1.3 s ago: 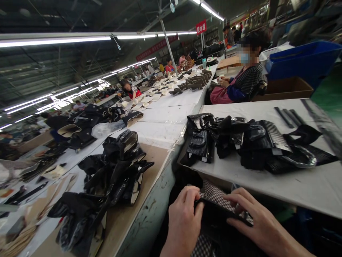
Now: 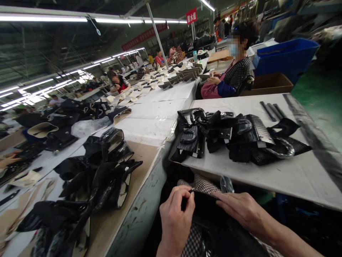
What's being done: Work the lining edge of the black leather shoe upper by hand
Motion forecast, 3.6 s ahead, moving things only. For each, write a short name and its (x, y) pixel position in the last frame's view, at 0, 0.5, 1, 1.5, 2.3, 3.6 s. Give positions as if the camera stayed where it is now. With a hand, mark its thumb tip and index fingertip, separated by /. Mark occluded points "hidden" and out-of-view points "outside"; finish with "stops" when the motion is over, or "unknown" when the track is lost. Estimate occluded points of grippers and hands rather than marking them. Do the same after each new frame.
black leather shoe upper: (222, 225) (212, 223) (216, 222) (225, 203) (208, 220) (211, 223)
left hand: (189, 194)/(191, 201) (189, 195)/(190, 202) (189, 191)/(187, 201) (191, 176)/(188, 182) (187, 211)/(178, 195) (187, 212)/(189, 206)
right hand: (220, 204)/(211, 196) (208, 207)/(200, 192) (203, 195)/(199, 197) (238, 193)/(229, 192) (195, 195)/(187, 194) (193, 200)/(187, 199)

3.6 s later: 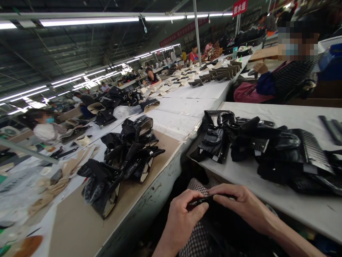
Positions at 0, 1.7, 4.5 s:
black leather shoe upper: (230, 225) (215, 210) hidden

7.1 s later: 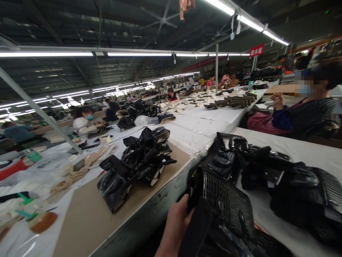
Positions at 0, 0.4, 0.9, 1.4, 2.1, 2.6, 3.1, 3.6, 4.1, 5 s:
black leather shoe upper: (224, 218) (233, 233) (248, 248) (246, 243) (255, 256) outside outside outside (233, 248) (237, 245)
left hand: (199, 206)/(198, 213) (211, 215)/(215, 223) (223, 221)/(224, 226) (228, 214)/(227, 216) (232, 254)/(228, 244) (220, 244)/(224, 251) (245, 228)/(243, 234) outside (214, 224)/(213, 204) (203, 222)/(219, 211)
right hand: (257, 217)/(246, 217) (258, 198)/(252, 194) (242, 222)/(247, 220) (248, 211)/(252, 212) (254, 216)/(264, 226) (250, 216)/(256, 226) (251, 224)/(256, 235) (244, 216)/(250, 226) (216, 216)/(221, 220) outside

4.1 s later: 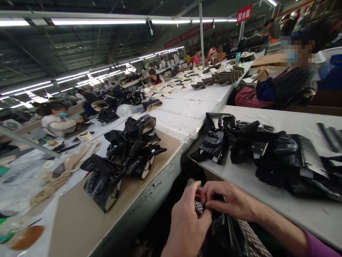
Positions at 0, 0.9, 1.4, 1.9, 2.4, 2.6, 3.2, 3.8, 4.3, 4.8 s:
black leather shoe upper: (224, 232) (229, 228) (233, 232) (234, 229) (229, 226) (227, 227) (226, 227) (228, 225) (231, 231) (233, 228)
left hand: (206, 210)/(204, 191) (194, 212)/(210, 198) (219, 206)/(218, 208) (221, 195)/(221, 199) (220, 193)/(220, 196) (221, 195)/(221, 198) (209, 198)/(213, 196) (212, 191)/(218, 192) (212, 189)/(216, 194) (216, 205)/(210, 186)
right hand: (207, 205)/(212, 207) (247, 239)/outside (244, 224)/(239, 199) (240, 211)/(236, 198) (237, 207)/(231, 208) (237, 210)/(226, 198) (228, 201)/(219, 200) (240, 206)/(219, 188) (224, 200)/(215, 194) (221, 189)/(222, 200)

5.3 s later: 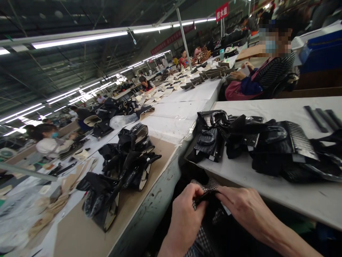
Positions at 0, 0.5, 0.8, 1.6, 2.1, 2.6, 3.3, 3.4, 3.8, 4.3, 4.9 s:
black leather shoe upper: (227, 230) (227, 232) (230, 229) (231, 217) (222, 210) (217, 199) (240, 232) (240, 233) (235, 226) (236, 226) (233, 225)
left hand: (202, 202)/(203, 198) (205, 202)/(210, 201) (209, 196)/(214, 200) (207, 188)/(214, 190) (207, 188)/(212, 194) (209, 190)/(213, 197) (218, 216)/(205, 189) (215, 213)/(201, 188) (207, 199)/(210, 196) (208, 199)/(208, 202) (197, 181)/(201, 181)
right hand: (219, 193)/(215, 197) (222, 194)/(215, 195) (223, 194)/(214, 189) (220, 186)/(214, 189) (220, 187)/(218, 193) (226, 190)/(219, 196) (222, 192)/(221, 201) (220, 191)/(220, 199) (217, 189)/(219, 197) (215, 194)/(224, 201) (218, 193)/(219, 200)

